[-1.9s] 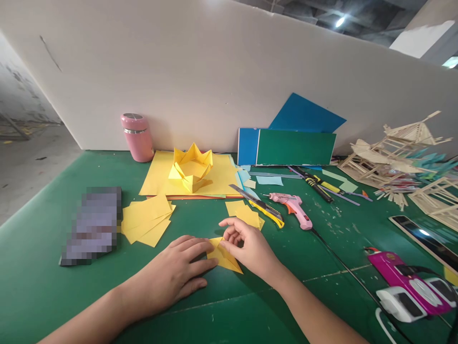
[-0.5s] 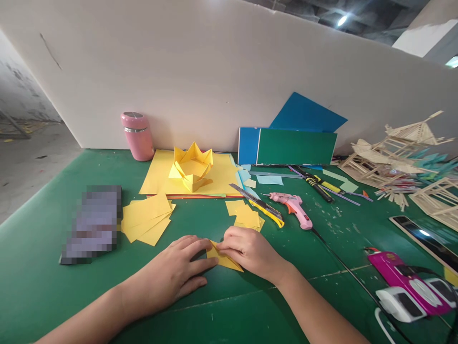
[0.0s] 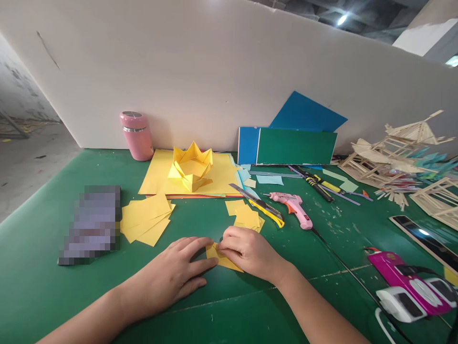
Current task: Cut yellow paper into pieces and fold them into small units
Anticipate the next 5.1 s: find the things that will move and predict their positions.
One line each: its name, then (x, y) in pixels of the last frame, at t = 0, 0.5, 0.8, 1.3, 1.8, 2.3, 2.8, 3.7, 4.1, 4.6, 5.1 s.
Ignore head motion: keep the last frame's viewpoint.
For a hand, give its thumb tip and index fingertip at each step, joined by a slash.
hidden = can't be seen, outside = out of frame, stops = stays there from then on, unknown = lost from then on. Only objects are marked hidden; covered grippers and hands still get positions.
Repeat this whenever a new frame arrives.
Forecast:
small folded yellow paper: (222, 257) (221, 257) (221, 257) (222, 257) (221, 256) (222, 255) (219, 250) (214, 244) stops
left hand: (204, 274)/(219, 264) (204, 273)/(218, 265) (203, 273)/(218, 264) (204, 271)/(220, 264) (203, 270)/(220, 264) (203, 270)/(219, 264) (201, 261)/(214, 252) (198, 255)/(210, 260) stops
right hand: (220, 247)/(218, 256) (221, 248)/(219, 257) (220, 247)/(219, 256) (222, 249)/(218, 255) (229, 245)/(228, 253) (236, 246)/(231, 256) (223, 259)/(216, 242) (217, 254)/(216, 255) (215, 253)/(213, 259) (213, 249)/(213, 258) (208, 259)/(215, 260)

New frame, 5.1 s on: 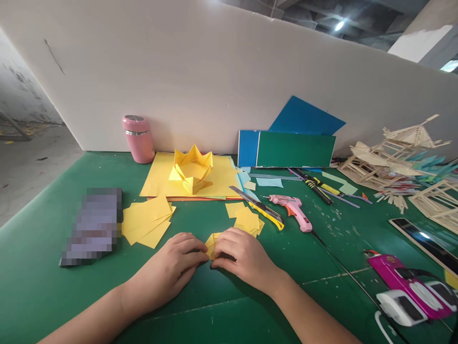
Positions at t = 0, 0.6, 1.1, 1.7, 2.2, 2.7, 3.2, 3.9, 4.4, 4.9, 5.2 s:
small folded yellow paper: (212, 246) (213, 246) (212, 244) (211, 244) (211, 243) (210, 244) (210, 244) (209, 244) (214, 243) (218, 242) (222, 249)
left hand: (196, 258)/(213, 263) (199, 255)/(210, 262) (208, 251)/(210, 260) (203, 247)/(204, 250) (203, 246)/(205, 251) (204, 246)/(206, 253) (193, 255)/(209, 260) (196, 257)/(209, 259) (195, 255)/(211, 254) (193, 258)/(217, 251) (199, 256)/(215, 253)
right hand: (209, 261)/(216, 262) (213, 257)/(214, 262) (216, 247)/(215, 255) (214, 243)/(215, 252) (214, 245)/(216, 252) (213, 245)/(215, 251) (213, 245)/(215, 251) (214, 245)/(210, 243) (220, 241)/(202, 235) (221, 247)/(209, 238) (218, 250)/(216, 248)

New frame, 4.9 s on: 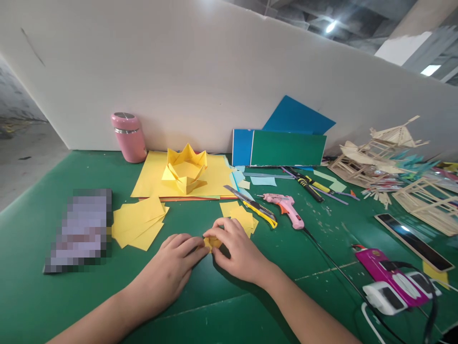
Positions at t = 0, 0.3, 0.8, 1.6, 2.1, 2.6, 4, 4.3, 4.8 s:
small folded yellow paper: (212, 243) (215, 249) (205, 248) (207, 261) (207, 265) (209, 265) (210, 268) (210, 266) (205, 261)
left hand: (186, 260)/(211, 252) (192, 257)/(209, 254) (206, 247)/(196, 239) (208, 248)/(196, 254) (207, 245)/(197, 259) (205, 244)/(201, 250) (203, 243)/(193, 255) (209, 252)/(198, 262) (209, 247)/(193, 257)
right hand: (215, 247)/(203, 238) (212, 251)/(210, 249) (205, 249)/(214, 254) (200, 255)/(216, 262) (201, 259)/(219, 264) (200, 258)/(220, 264) (203, 261)/(220, 266) (200, 259)/(220, 264) (205, 249)/(215, 261)

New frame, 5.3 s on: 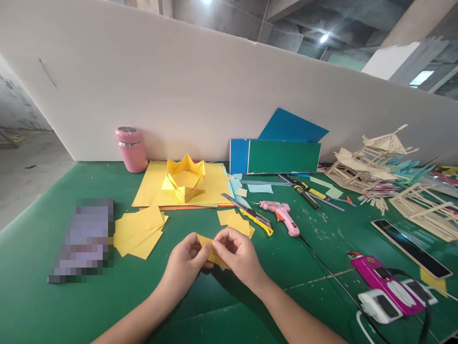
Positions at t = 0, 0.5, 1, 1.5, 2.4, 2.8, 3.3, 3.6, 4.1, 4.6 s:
left hand: (218, 243)/(205, 252) (214, 248)/(205, 260) (212, 247)/(208, 257) (205, 243)/(206, 255) (210, 247)/(208, 259) (206, 248)/(207, 259) (205, 239)/(201, 251) (212, 246)/(207, 256) (216, 250)/(211, 250) (213, 248)/(207, 252)
right hand: (214, 243)/(216, 248) (212, 248)/(207, 255) (214, 250)/(205, 254) (215, 251)/(202, 254) (211, 250)/(213, 255) (209, 254)/(215, 258) (209, 253)/(211, 251) (212, 249)/(218, 251) (211, 247)/(219, 252) (211, 252)/(221, 258)

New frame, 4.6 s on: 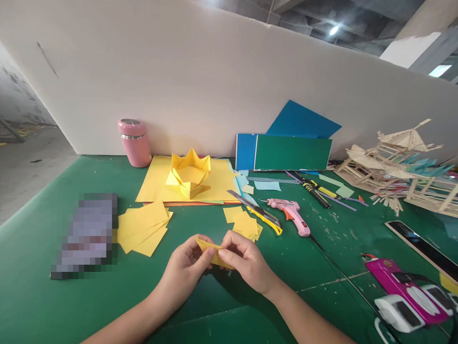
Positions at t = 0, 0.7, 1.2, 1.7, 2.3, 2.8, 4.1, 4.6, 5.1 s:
small folded yellow paper: (214, 253) (217, 259) (218, 259) (216, 259) (219, 258) (218, 261) (218, 264) (216, 257) (216, 257)
left hand: (220, 246)/(213, 250) (221, 248)/(217, 257) (213, 243)/(212, 262) (217, 244)/(215, 262) (216, 239)/(216, 245) (213, 240)/(215, 248) (221, 246)/(213, 256) (217, 240)/(216, 250) (220, 246)/(211, 257)

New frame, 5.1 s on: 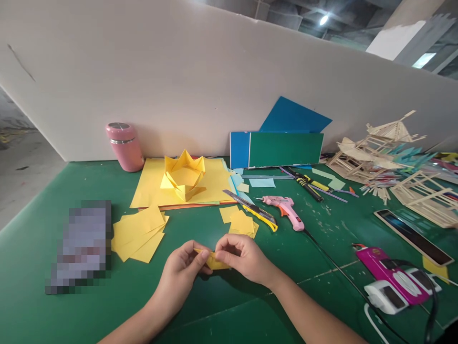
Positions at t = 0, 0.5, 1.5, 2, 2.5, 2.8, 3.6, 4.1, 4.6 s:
small folded yellow paper: (213, 260) (213, 257) (210, 240) (214, 237) (212, 246) (209, 250) stops
left hand: (217, 249)/(209, 260) (213, 247)/(205, 259) (209, 239)/(204, 254) (213, 249)/(208, 251) (203, 252)/(208, 261) (203, 255)/(207, 268) (201, 254)/(206, 264) (201, 253)/(202, 262) (198, 250)/(200, 257)
right hand: (212, 255)/(218, 260) (214, 250)/(212, 257) (215, 248)/(213, 246) (212, 248)/(211, 258) (209, 251)/(208, 258) (210, 254)/(207, 261) (210, 251)/(210, 259) (210, 250)/(213, 256) (211, 248)/(213, 254)

